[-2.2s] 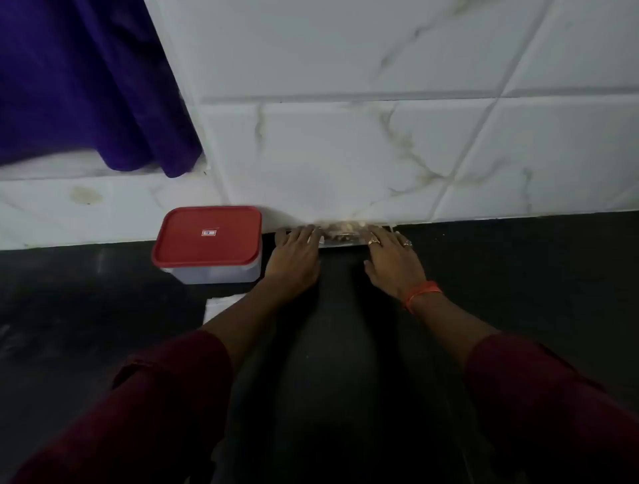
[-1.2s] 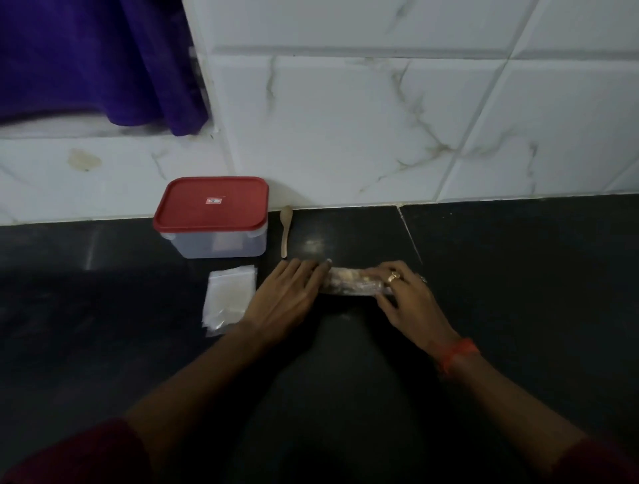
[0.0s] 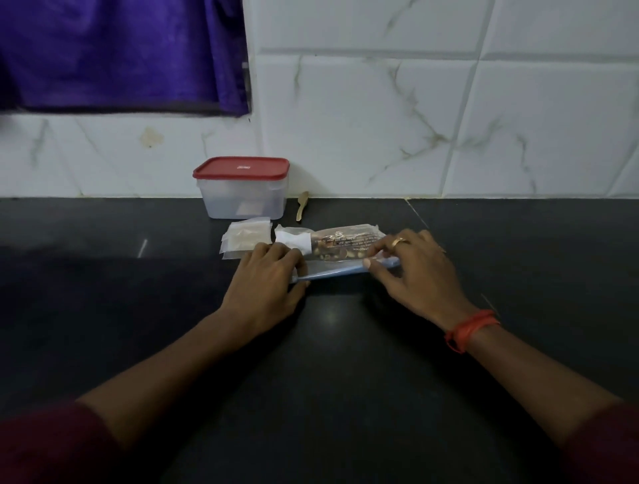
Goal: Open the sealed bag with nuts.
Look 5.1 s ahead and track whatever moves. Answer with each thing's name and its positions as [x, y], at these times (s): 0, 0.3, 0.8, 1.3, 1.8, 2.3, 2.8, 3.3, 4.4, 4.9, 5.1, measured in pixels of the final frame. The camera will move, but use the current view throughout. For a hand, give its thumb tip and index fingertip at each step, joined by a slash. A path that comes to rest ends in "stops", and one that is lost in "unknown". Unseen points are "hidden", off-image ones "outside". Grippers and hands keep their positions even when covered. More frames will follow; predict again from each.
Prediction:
zip bag of nuts with blue seal: [333, 251] [332, 257] [330, 266] [329, 256] [330, 253] [339, 250] [333, 239] [341, 219] [338, 224] [343, 220] [342, 229]
left hand: [311, 280]/[304, 266] [324, 292]/[315, 269] [320, 288]/[312, 296] [286, 277]/[271, 268] [301, 283]/[298, 277] [280, 269]/[277, 258] [273, 246]/[268, 243] [291, 202]/[301, 216] [288, 215]/[287, 214] [292, 224]/[283, 198] [296, 209]/[287, 200]
right hand: [367, 261]/[369, 254] [366, 266]/[369, 270] [350, 295]/[350, 296] [372, 290]/[380, 271] [341, 268]/[357, 252] [395, 256]/[402, 247] [384, 222]/[392, 221] [385, 196]/[378, 203] [394, 204]/[400, 198] [407, 206]/[419, 194] [398, 201]/[417, 188]

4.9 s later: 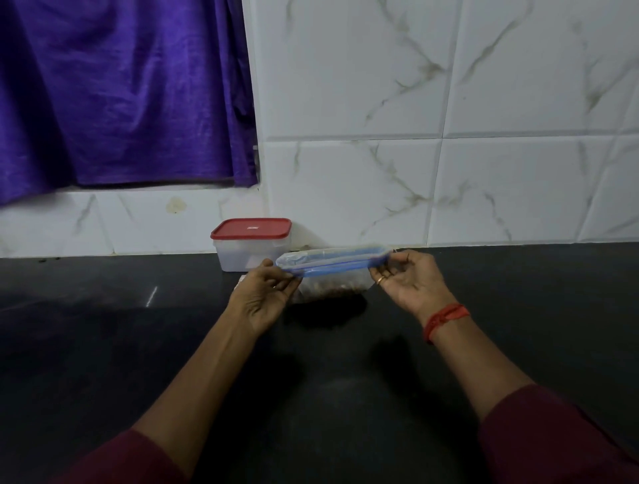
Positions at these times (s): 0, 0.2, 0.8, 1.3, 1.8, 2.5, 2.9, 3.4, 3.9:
zip bag of nuts with blue seal: [332, 274] [332, 282] [329, 283] [329, 283] [333, 287] [333, 293] [327, 284] [343, 283] [344, 291]
left hand: [291, 279]/[283, 259] [294, 267]/[287, 260] [282, 282]/[301, 255] [287, 263]/[290, 271] [286, 264]/[290, 272] [294, 273]/[295, 278] [296, 281]/[300, 267] [304, 274]/[301, 258] [298, 276]/[293, 270]
right hand: [383, 262]/[392, 252] [376, 258]/[390, 248] [372, 279]/[355, 243] [362, 251]/[367, 257] [374, 249]/[375, 264] [373, 285]/[369, 282] [363, 270]/[364, 262] [393, 255]/[395, 253] [378, 257]/[381, 248]

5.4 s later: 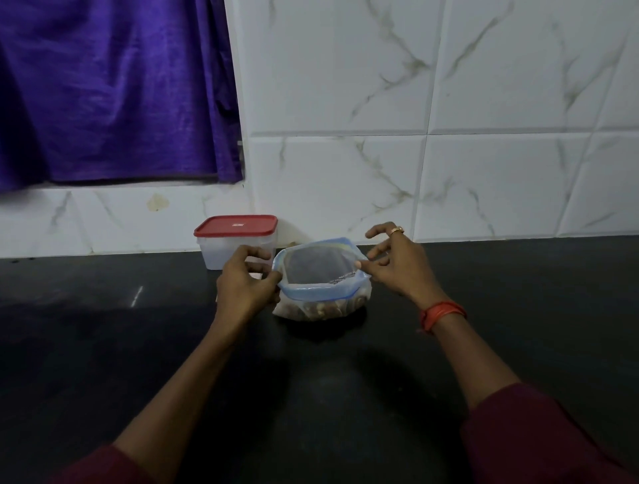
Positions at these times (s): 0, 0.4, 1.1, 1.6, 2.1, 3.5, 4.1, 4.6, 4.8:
zip bag of nuts with blue seal: [321, 282] [323, 286] [316, 297] [315, 298] [316, 304] [318, 296] [320, 285] [322, 281] [322, 275]
left hand: [278, 272]/[270, 259] [279, 269]/[283, 277] [281, 266]/[285, 276] [279, 272]/[279, 276] [287, 280]/[288, 299] [286, 290]/[280, 304] [289, 286]/[284, 298] [283, 276]/[289, 276] [279, 269]/[286, 267]
right hand: [355, 263]/[365, 241] [364, 259]/[362, 272] [349, 264]/[349, 280] [353, 273]/[355, 281] [349, 262]/[364, 283] [348, 284]/[346, 284] [352, 267]/[358, 250] [366, 271]/[378, 260] [366, 270]/[360, 264]

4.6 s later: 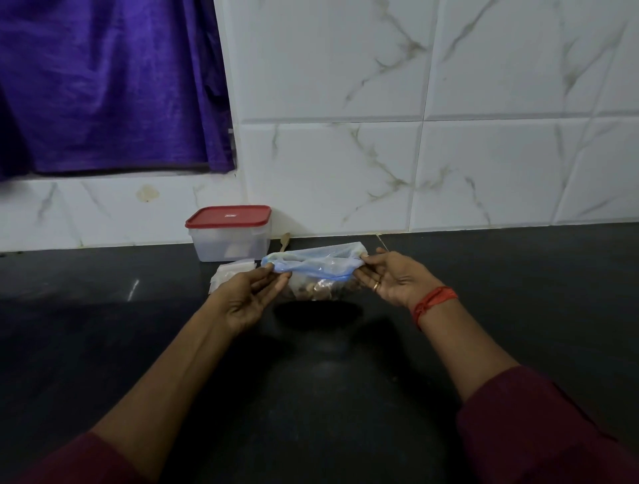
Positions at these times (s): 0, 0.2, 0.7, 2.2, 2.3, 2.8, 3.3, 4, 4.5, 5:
zip bag of nuts with blue seal: [316, 271] [316, 265] [316, 280] [320, 289] [319, 289] [315, 280] [312, 282] [316, 276] [314, 293] [313, 294]
left hand: [276, 267]/[282, 267] [271, 260]/[279, 258] [278, 264]/[278, 272] [280, 278]/[281, 279] [276, 277]/[277, 278] [271, 269]/[279, 274] [283, 287]/[278, 292] [285, 274]/[284, 269] [282, 282]/[276, 270] [289, 297]/[287, 265]
right hand: [361, 261]/[373, 250] [361, 260]/[355, 254] [348, 255]/[358, 250] [346, 264]/[354, 274] [350, 260]/[355, 277] [356, 246]/[354, 260] [346, 272]/[345, 274] [356, 262]/[352, 258] [346, 269]/[351, 267] [339, 286]/[331, 266]

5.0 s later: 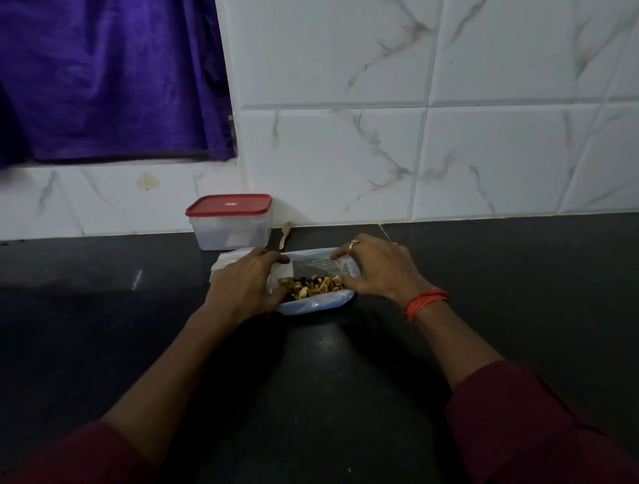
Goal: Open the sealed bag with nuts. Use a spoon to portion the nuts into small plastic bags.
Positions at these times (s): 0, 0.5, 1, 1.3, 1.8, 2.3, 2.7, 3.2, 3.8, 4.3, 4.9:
small wooden spoon: [285, 234] [285, 234] [285, 234] [285, 234] [285, 234] [285, 234] [284, 237] [287, 239] [339, 262] [324, 263] [320, 271]
left hand: [290, 285]/[287, 253] [284, 292]/[284, 271] [287, 308]/[279, 269] [269, 285]/[277, 271] [280, 270]/[277, 259] [238, 232]/[230, 230] [244, 236]/[235, 229] [248, 241]/[238, 231] [273, 264]/[273, 267] [273, 263]/[265, 254] [277, 259]/[266, 252]
right hand: [340, 275]/[332, 254] [343, 292]/[337, 263] [337, 302]/[338, 274] [348, 281]/[343, 274] [350, 270]/[343, 266] [326, 224]/[317, 228] [288, 230]/[282, 229] [303, 245]/[296, 235] [354, 263]/[346, 255] [343, 264]/[343, 261] [335, 272]/[334, 265]

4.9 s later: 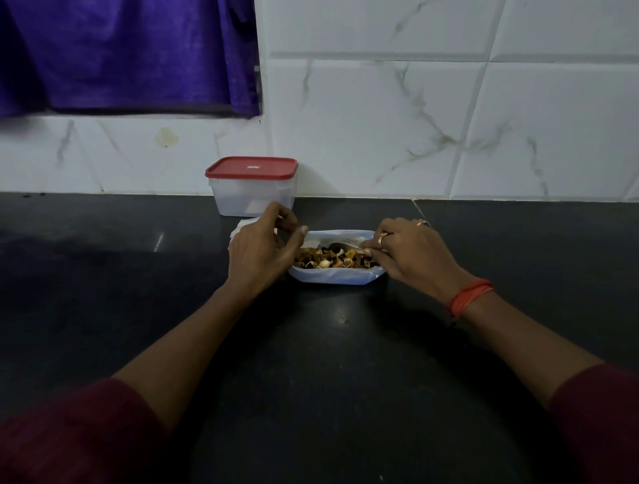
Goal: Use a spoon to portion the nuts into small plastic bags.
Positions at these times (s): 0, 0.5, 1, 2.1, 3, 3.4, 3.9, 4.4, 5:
small clear plastic bag: [243, 228] [266, 235] [266, 232] [346, 214] [353, 220] [353, 226] [342, 215] [350, 244] [336, 239]
left hand: [303, 229]/[292, 221] [269, 241]/[256, 224] [257, 199]/[251, 190] [366, 231]/[355, 213] [349, 229]/[344, 222] [343, 226]/[336, 224] [345, 231]/[334, 226] [357, 276]/[362, 211] [351, 261]/[343, 210]
right hand: [367, 248]/[364, 241] [367, 241]/[359, 230] [370, 237]/[363, 226] [366, 218]/[362, 217] [359, 230]/[365, 233] [367, 224]/[375, 223] [358, 236]/[351, 236] [349, 253]/[347, 229] [357, 245]/[347, 242]

